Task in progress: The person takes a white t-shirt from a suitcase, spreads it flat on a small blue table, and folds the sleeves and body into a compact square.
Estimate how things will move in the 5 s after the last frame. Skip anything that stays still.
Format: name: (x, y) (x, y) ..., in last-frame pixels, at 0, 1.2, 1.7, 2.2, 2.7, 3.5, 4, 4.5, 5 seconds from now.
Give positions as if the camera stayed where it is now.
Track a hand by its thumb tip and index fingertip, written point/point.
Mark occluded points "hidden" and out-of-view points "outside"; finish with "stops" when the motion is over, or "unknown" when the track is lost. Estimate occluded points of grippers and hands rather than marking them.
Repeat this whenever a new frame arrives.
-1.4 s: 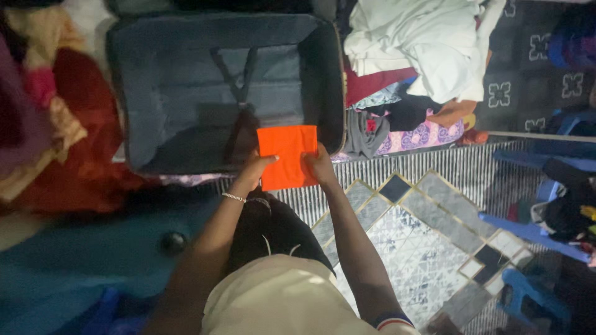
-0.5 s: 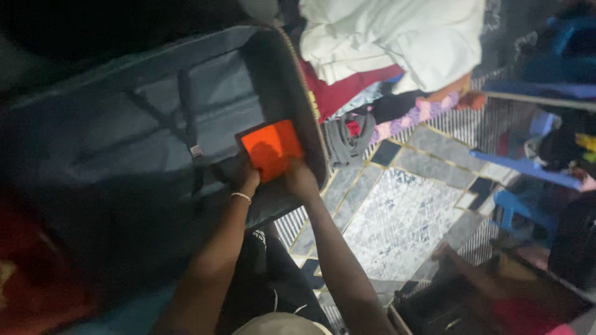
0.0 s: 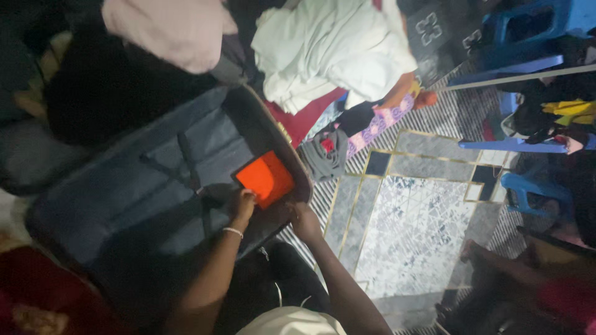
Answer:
white t-shirt: (340, 54) (340, 54) (340, 54) (348, 44) (328, 97) (326, 226) (320, 251) (307, 301) outside
left hand: (256, 186)/(257, 180) (296, 170)/(296, 168) (304, 170)/(304, 166) (307, 167)/(308, 165) (318, 188)/(307, 171) (330, 276)/(333, 256) (309, 267)/(315, 248) (333, 297)/(322, 293) outside
right hand: (292, 211)/(288, 204) (327, 105)/(330, 98) (333, 92)/(333, 102) (352, 86)/(358, 67) (328, 147)/(322, 144) (322, 219)/(314, 223) (344, 256)/(325, 242) (342, 313)/(321, 301) outside

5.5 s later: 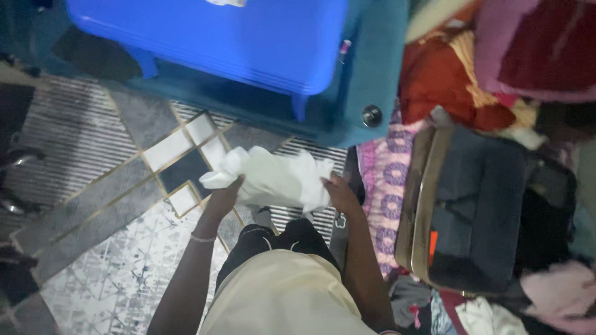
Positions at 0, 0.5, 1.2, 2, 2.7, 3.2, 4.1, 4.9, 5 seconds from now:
white t-shirt: (273, 179) (259, 162) (225, 149) (174, 158) (165, 159) (162, 154) (107, 133) (134, 205) (140, 207)
left hand: (241, 179)/(242, 172) (235, 170)/(244, 168) (230, 163)/(205, 163) (162, 150)/(164, 150) (129, 181)/(144, 176) (195, 143)/(199, 135) (128, 171)/(121, 162) (125, 207)/(121, 197) (116, 223)/(112, 212)
right hand: (333, 175)/(335, 162) (281, 175)/(270, 170) (236, 133)/(226, 142) (190, 158)/(187, 152) (164, 113)/(167, 123) (146, 153)/(150, 160) (46, 124)/(50, 133) (98, 204)/(105, 206) (104, 195)/(110, 197)

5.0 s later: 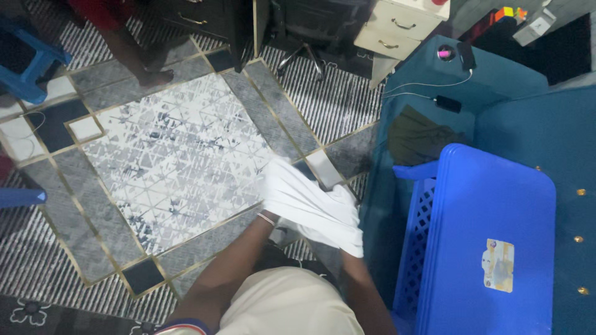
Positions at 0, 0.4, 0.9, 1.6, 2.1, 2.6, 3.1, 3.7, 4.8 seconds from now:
white t-shirt: (312, 208) (321, 219) (328, 229) (313, 260) (325, 233) (310, 235) (323, 243) (346, 251) (341, 254)
left hand: (294, 181)/(302, 176) (263, 174)/(272, 168) (265, 183)/(272, 177) (311, 255)/(315, 255) (263, 212)/(290, 213) (325, 224)/(331, 227) (320, 232)/(314, 216) (345, 258)/(338, 251) (361, 257)/(360, 248)
right hand: (332, 197)/(328, 198) (381, 218)/(379, 217) (401, 236)/(393, 232) (331, 252)/(326, 248) (391, 231)/(384, 230) (324, 257)/(323, 244) (347, 247)/(340, 245) (352, 252)/(347, 245) (355, 273)/(356, 263)

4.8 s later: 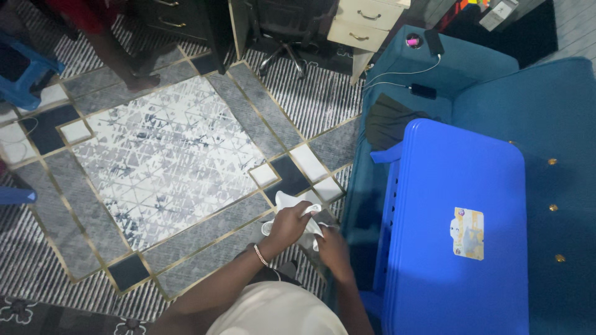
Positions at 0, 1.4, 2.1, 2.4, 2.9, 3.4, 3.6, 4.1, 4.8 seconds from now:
white t-shirt: (296, 216) (281, 212) (299, 212) (298, 213) (302, 203) (295, 187) (297, 190) (305, 194) (320, 191)
left hand: (312, 213)/(311, 206) (309, 231)/(317, 223) (267, 211)/(266, 197) (271, 203)/(269, 188) (278, 185)/(282, 178) (275, 165)/(283, 155) (280, 163)/(287, 153) (287, 157)/(292, 158) (300, 151)/(313, 147)
right hand: (314, 237)/(316, 229) (308, 233)/(312, 219) (326, 235)/(324, 215) (331, 232)/(333, 214) (327, 231)/(330, 222) (314, 222)/(320, 221) (313, 221)/(318, 212) (334, 223)/(335, 218) (342, 229)/(350, 223)

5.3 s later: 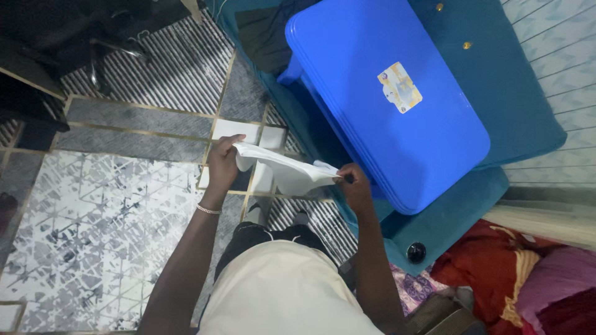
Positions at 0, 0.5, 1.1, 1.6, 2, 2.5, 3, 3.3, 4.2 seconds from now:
white t-shirt: (285, 168) (304, 170) (338, 177) (352, 164) (376, 138) (379, 84) (370, 78) (370, 72) (362, 88)
left hand: (234, 151)/(243, 138) (259, 157)/(264, 148) (294, 166)/(298, 160) (294, 140)/(300, 128) (321, 88)/(327, 84) (358, 64)/(363, 36) (356, 58)/(355, 35) (351, 51)/(351, 32) (342, 169)/(341, 166)
right hand: (335, 178)/(338, 174) (345, 186)/(354, 177) (388, 186)/(386, 179) (414, 189)/(408, 191) (435, 167)/(431, 175) (418, 109)/(439, 101) (422, 113)/(429, 105) (417, 116)/(420, 119) (360, 164)/(356, 160)

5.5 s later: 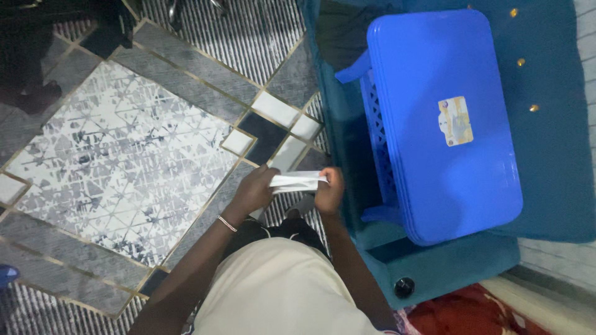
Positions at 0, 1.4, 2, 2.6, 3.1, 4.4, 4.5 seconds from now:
white t-shirt: (296, 182) (272, 163) (301, 96) outside (444, 2) (444, 111) (441, 112)
left hand: (273, 184)/(274, 173) (198, 161)/(199, 147) (236, 114)/(235, 99) (283, 13)/(286, 7) (381, 49)/(392, 37) (422, 198)/(418, 199) (417, 195)/(416, 197)
right hand: (318, 177)/(318, 174) (357, 144)/(353, 135) (368, 83)/(360, 66) outside (556, 7)/outside (519, 187)/(515, 180) (519, 186)/(518, 180)

